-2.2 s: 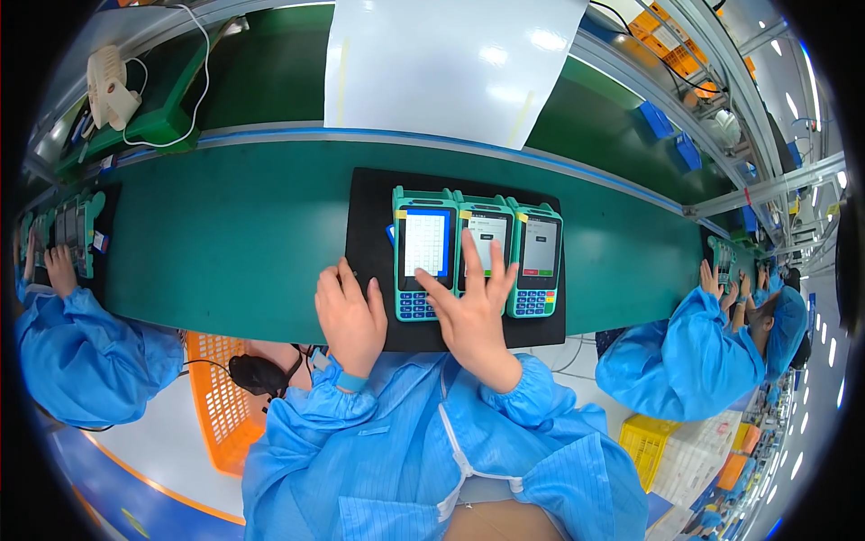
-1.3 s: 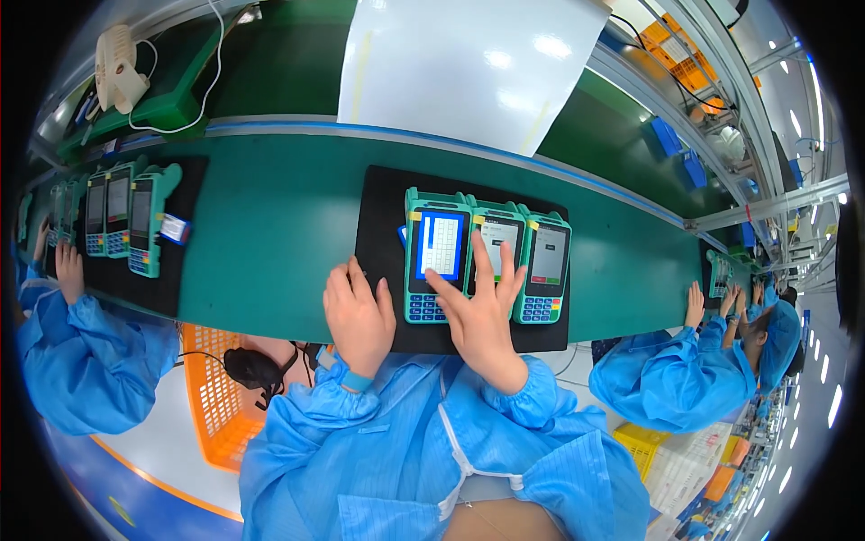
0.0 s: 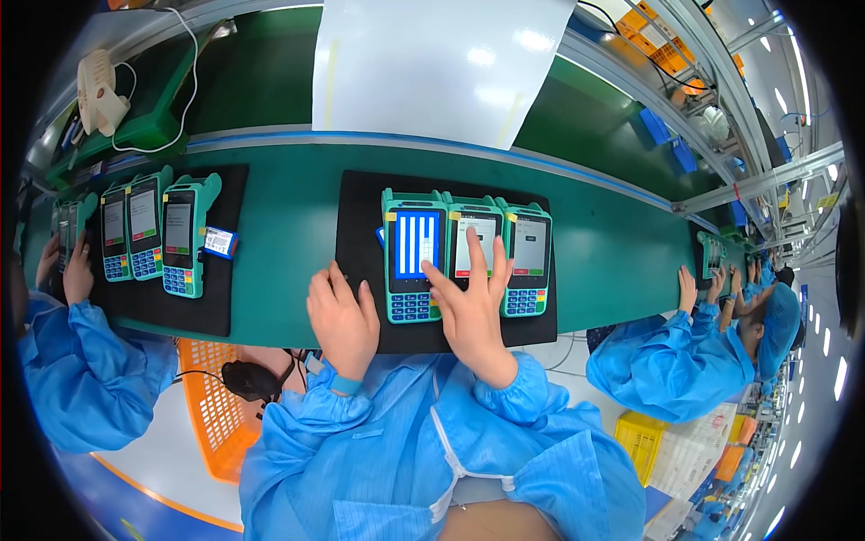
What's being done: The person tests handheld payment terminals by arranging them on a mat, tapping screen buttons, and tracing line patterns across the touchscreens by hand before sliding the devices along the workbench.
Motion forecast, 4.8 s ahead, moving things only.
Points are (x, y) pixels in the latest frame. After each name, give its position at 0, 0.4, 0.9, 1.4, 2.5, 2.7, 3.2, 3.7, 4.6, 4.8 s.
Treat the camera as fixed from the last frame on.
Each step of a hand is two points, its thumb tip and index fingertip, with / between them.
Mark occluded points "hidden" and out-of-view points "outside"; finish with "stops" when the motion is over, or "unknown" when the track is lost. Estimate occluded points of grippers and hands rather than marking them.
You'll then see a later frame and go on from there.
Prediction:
teal payment terminal: (415, 256) (415, 256) (415, 256) (415, 256) (633, 297) (693, 243) stops
teal payment terminal: (474, 256) (474, 256) (474, 256) (474, 256) (667, 292) (702, 245) stops
teal payment terminal: (527, 260) (527, 260) (527, 260) (527, 260) (694, 293) (707, 252) stops
black mat: (446, 264) (446, 264) (446, 264) (502, 318) (619, 280) (693, 252) stops
teal payment terminal: (115, 233) (115, 233) (115, 233) (115, 233) (299, 307) (379, 284) (389, 308) (336, 274) (386, 241) (382, 243)
teal payment terminal: (145, 225) (145, 225) (145, 225) (145, 225) (382, 295) (465, 280) (473, 299) (422, 254) (451, 230) (451, 232)
teal payment terminal: (184, 237) (184, 237) (184, 237) (184, 237) (464, 299) (533, 298) (536, 316) (499, 263) (500, 241) (498, 241)
black mat: (168, 250) (168, 250) (168, 250) (136, 311) (378, 318) (436, 312) (440, 308) (398, 284) (425, 258) (425, 258)
small blue and white pack: (220, 242) (220, 242) (220, 242) (220, 242) (513, 291) hidden hidden hidden hidden hidden
left hand: (359, 285)/(335, 263) (359, 285)/(335, 262) (342, 345)/(313, 320) (221, 418)/(204, 412) (528, 421)/(507, 412) (564, 419)/(550, 414) (558, 425)/(554, 413) (533, 387)/(534, 379) (398, 176)/(394, 145) (436, 163)/(432, 163)
right hand: (440, 287)/(422, 267) (441, 271)/(427, 248) (361, 348)/(341, 310) (400, 373)/(383, 324) (559, 338)/(558, 313) (582, 314)/(579, 295) (581, 334)/(576, 313) (551, 278)/(532, 253) (535, 238)/(530, 209) (528, 238)/(530, 211)

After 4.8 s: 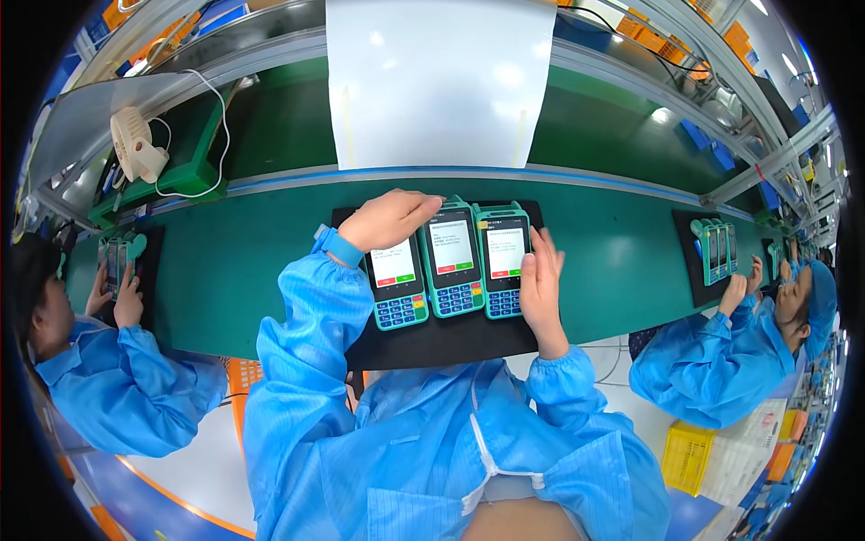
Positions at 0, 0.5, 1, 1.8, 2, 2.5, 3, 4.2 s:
teal payment terminal: (453, 257) (446, 285) stops
teal payment terminal: (504, 261) (498, 284) stops
left hand: (433, 199)/(435, 197) (437, 225)/(436, 230) (453, 314)/(457, 298) (444, 317)/(451, 300) (409, 315)/(412, 300) (418, 320)/(422, 305) (455, 323)/(462, 308) (404, 339)/(365, 293)
right hand: (528, 255)/(531, 230) (522, 289)/(522, 262) (514, 289)/(520, 258) unknown

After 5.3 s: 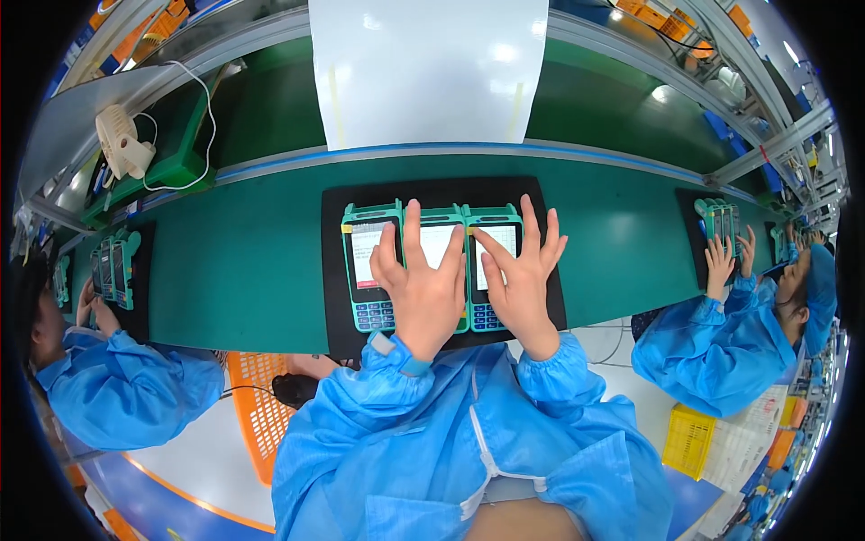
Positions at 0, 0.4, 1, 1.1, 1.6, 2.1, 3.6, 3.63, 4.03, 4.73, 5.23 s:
left hand: (453, 262)/(457, 237) (414, 258)/(419, 236) (414, 318)/(423, 297) (417, 317)/(427, 296) (451, 302)/(462, 279) (444, 315)/(451, 293) (431, 305)/(439, 282) (430, 298)/(437, 276) (421, 281)/(427, 258) (446, 287)/(460, 263) (365, 286)/(367, 260)

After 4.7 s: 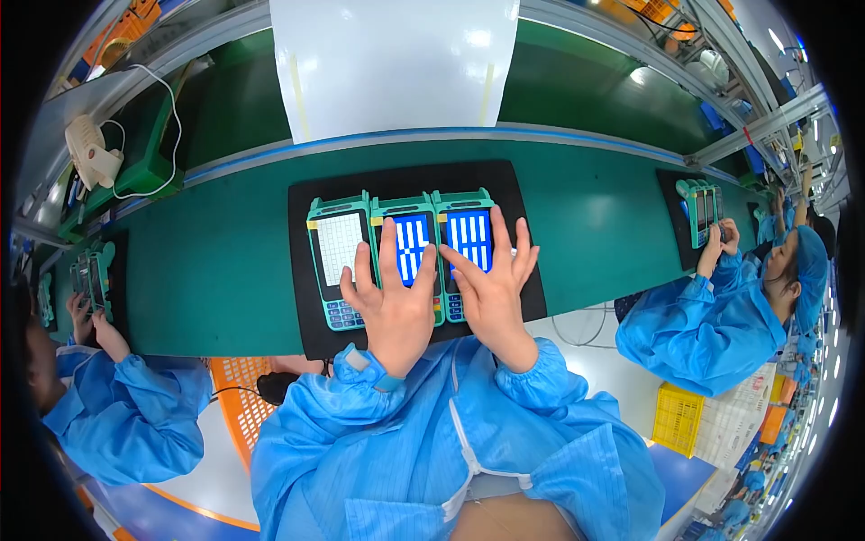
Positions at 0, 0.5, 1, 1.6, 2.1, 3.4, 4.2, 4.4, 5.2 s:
teal payment terminal: (342, 260) (342, 260) (383, 254) (451, 242) stops
teal payment terminal: (407, 261) (407, 261) (450, 255) (517, 244) stops
teal payment terminal: (469, 256) (469, 256) (509, 250) (565, 242) stops
black mat: (412, 257) (412, 257) (443, 253) (496, 244) stops
left hand: (416, 282)/(429, 256) (329, 285)/(329, 257) (349, 287)/(321, 256) (421, 290)/(401, 251) (421, 291)/(422, 259) unknown
right hand: (463, 272)/(448, 254) (457, 266)/(437, 245) (478, 267)/(462, 250) (488, 222)/(476, 205) (483, 281)/(468, 260) (471, 248)/(456, 233) (480, 272)/(466, 257) (478, 263)/(463, 248) (452, 234)/(437, 218)

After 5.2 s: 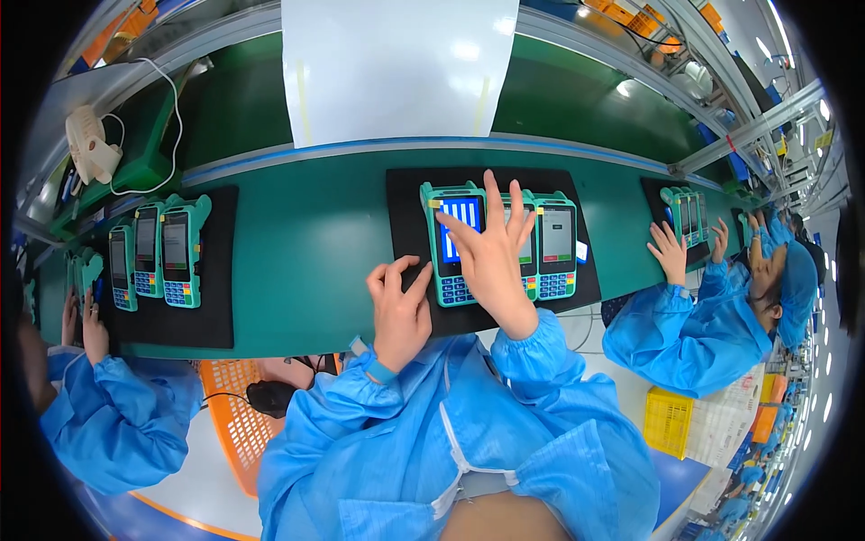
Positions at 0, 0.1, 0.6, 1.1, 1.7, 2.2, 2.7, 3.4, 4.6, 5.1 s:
teal payment terminal: (457, 243) (457, 243) (461, 245) (434, 267) (409, 271) (420, 251) (430, 235) (682, 219) stops
black mat: (491, 250) (491, 250) (491, 250) (491, 250) (491, 250) (491, 250) (491, 250) (509, 252) (681, 227) (681, 227)
black mat: (170, 270) (170, 270) (170, 270) (170, 270) (170, 270) (170, 270) (170, 270) (146, 294) (335, 303) (442, 260)
left hand: (417, 300)/(432, 270) (422, 298)/(431, 268) (491, 299)/(433, 239) (434, 290)/(415, 249) (349, 303)/(388, 266) (352, 345)/(393, 265) (357, 327)/(328, 283) (210, 352)/(190, 343) (461, 377)/(465, 359) (464, 381)/(467, 359)
right hand: (459, 236)/(445, 220) (461, 247)/(446, 231) (468, 228)/(457, 206) (500, 329)/(491, 313) (410, 337)/(468, 258) unknown

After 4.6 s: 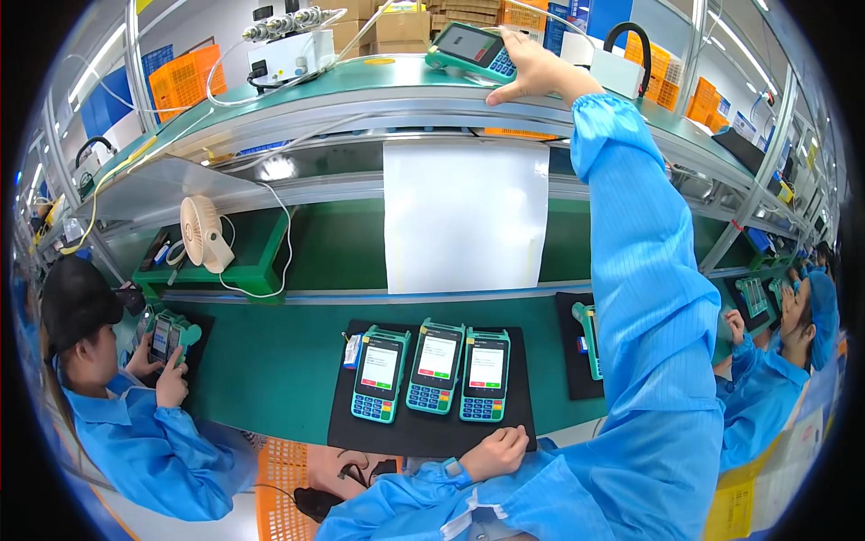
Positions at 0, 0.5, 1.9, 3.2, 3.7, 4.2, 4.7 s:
teal payment terminal: (378, 375) (378, 375) (378, 375) (378, 375) (378, 375) (378, 375) (470, 371)
teal payment terminal: (435, 367) (435, 367) (435, 367) (435, 367) (435, 367) (435, 367) (518, 357)
black mat: (431, 392) (504, 366) stops
teal payment terminal: (474, 53) (502, 71) (567, 341) (408, 351) (444, 358) (426, 362) (439, 356)
left hand: (517, 443)/(520, 428) (519, 447)/(522, 430) (553, 418)/(561, 408) (369, 312)/(410, 323) (418, 310)/(443, 311) (381, 313)/(416, 322) (410, 310)/(440, 321)
right hand: (487, 103)/(497, 30) (490, 79)/(507, 73) (565, 376)/(602, 341) (434, 405)/(446, 361) (562, 358)/(564, 340) (507, 389)/(505, 365) (474, 329)/(476, 310)

